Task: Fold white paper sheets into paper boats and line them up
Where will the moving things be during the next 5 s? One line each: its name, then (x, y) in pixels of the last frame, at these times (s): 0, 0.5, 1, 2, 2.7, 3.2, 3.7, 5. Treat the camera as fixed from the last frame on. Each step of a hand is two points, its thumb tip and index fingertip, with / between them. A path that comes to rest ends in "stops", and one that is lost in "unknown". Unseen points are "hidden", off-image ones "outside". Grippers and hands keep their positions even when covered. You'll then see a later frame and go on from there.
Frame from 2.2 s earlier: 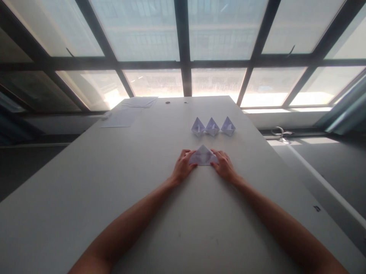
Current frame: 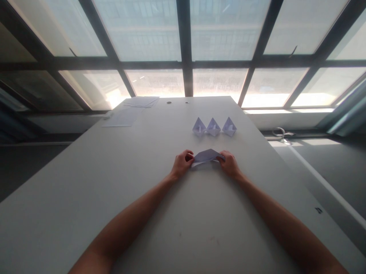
folded white paper sheet: (208, 156) (209, 155) (210, 155) (208, 155) (207, 156) (206, 156) (203, 150) (201, 148)
right hand: (217, 157)/(216, 158) (218, 157)/(216, 158) (218, 157)/(217, 158) (216, 158)/(215, 160) (216, 159)/(215, 161) (215, 159)/(215, 161) (226, 147)/(220, 150) (218, 159)/(216, 153)

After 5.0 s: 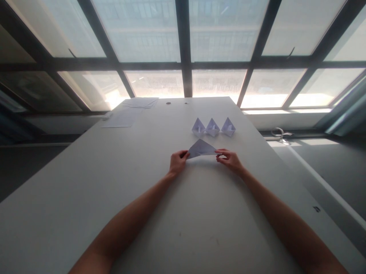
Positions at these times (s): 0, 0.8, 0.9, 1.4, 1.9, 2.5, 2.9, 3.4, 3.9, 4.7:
folded white paper sheet: (201, 148) (204, 151) (204, 150) (204, 151) (206, 154) (209, 160) (208, 166) stops
left hand: (190, 153)/(191, 152) (193, 155)/(194, 154) (193, 155)/(194, 154) (195, 156)/(195, 153) (195, 160)/(199, 155) (202, 172)/(202, 174) (205, 177)/(209, 169) (206, 175)/(209, 161) stops
right hand: (217, 159)/(215, 153) (221, 151)/(223, 150) (221, 151)/(221, 150) (221, 151)/(221, 151) (223, 151)/(223, 149) (224, 153)/(224, 150) (220, 156)/(219, 157) (208, 163)/(207, 154) (215, 156)/(214, 146) (211, 160)/(211, 147)

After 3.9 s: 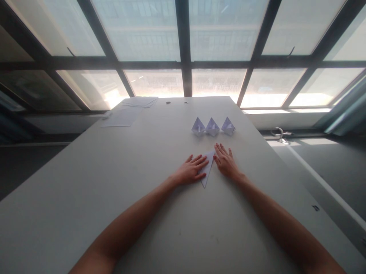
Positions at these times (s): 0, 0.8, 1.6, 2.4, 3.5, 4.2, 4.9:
folded white paper sheet: (206, 167) (206, 166) (205, 168) (205, 168) (202, 161) stops
left hand: (206, 175)/(210, 162) (205, 173)/(210, 162) (207, 178)/(210, 161) (206, 178)/(210, 161) (194, 165)/(202, 156) (205, 169)/(198, 154) (203, 166)/(198, 153)
right hand: (214, 156)/(213, 146) (211, 159)/(211, 147) (205, 167)/(205, 153) (210, 161)/(207, 153) (208, 164)/(204, 163) (206, 165)/(207, 154) (208, 164)/(207, 157)

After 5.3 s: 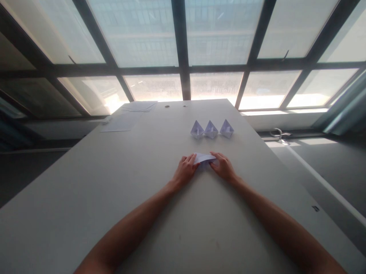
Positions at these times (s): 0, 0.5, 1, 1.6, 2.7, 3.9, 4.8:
folded white paper sheet: (203, 160) (203, 162) (201, 164) (200, 168) stops
left hand: (199, 163)/(197, 155) (195, 165)/(197, 155) (194, 161)/(196, 151) (198, 165)/(201, 157) (206, 179)/(201, 157) (197, 163)/(200, 163) (196, 165)/(201, 163)
right hand: (212, 162)/(209, 153) (213, 161)/(211, 151) (212, 160)/(205, 155) (202, 178)/(196, 165) (207, 170)/(199, 164) (209, 166)/(207, 167) (210, 164)/(206, 162)

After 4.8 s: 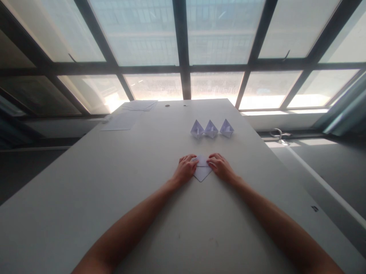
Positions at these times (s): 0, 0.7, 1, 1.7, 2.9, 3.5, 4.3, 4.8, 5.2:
left hand: (196, 165)/(200, 162) (203, 172)/(198, 156) (202, 171)/(197, 156) (200, 173)/(200, 158) (201, 171)/(201, 159) (196, 166)/(200, 157) (195, 166)/(200, 155) (200, 169)/(193, 157) (198, 167)/(197, 155)
right hand: (209, 163)/(205, 162) (205, 168)/(207, 155) (207, 166)/(208, 153) (205, 172)/(202, 158) (207, 170)/(206, 156) (197, 175)/(200, 160) (202, 171)/(201, 159) (205, 171)/(202, 159) (205, 171)/(202, 159)

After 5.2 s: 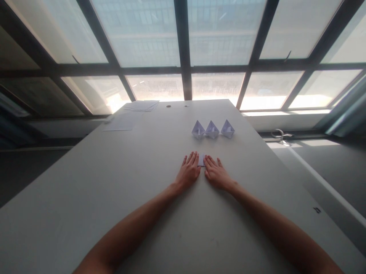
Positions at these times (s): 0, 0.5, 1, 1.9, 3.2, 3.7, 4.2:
folded white paper sheet: (201, 161) (201, 163) (202, 163) (204, 162) (207, 167) stops
left hand: (200, 168)/(199, 155) (203, 168)/(202, 163) (202, 167)/(200, 166) (198, 166)/(202, 156) (204, 170)/(207, 161) (207, 172)/(205, 159) (208, 173)/(207, 159)
right hand: (206, 171)/(203, 159) (204, 170)/(201, 161) (205, 167)/(202, 161) (210, 164)/(206, 161) (212, 168)/(203, 160) (207, 171)/(204, 157) (207, 170)/(204, 157)

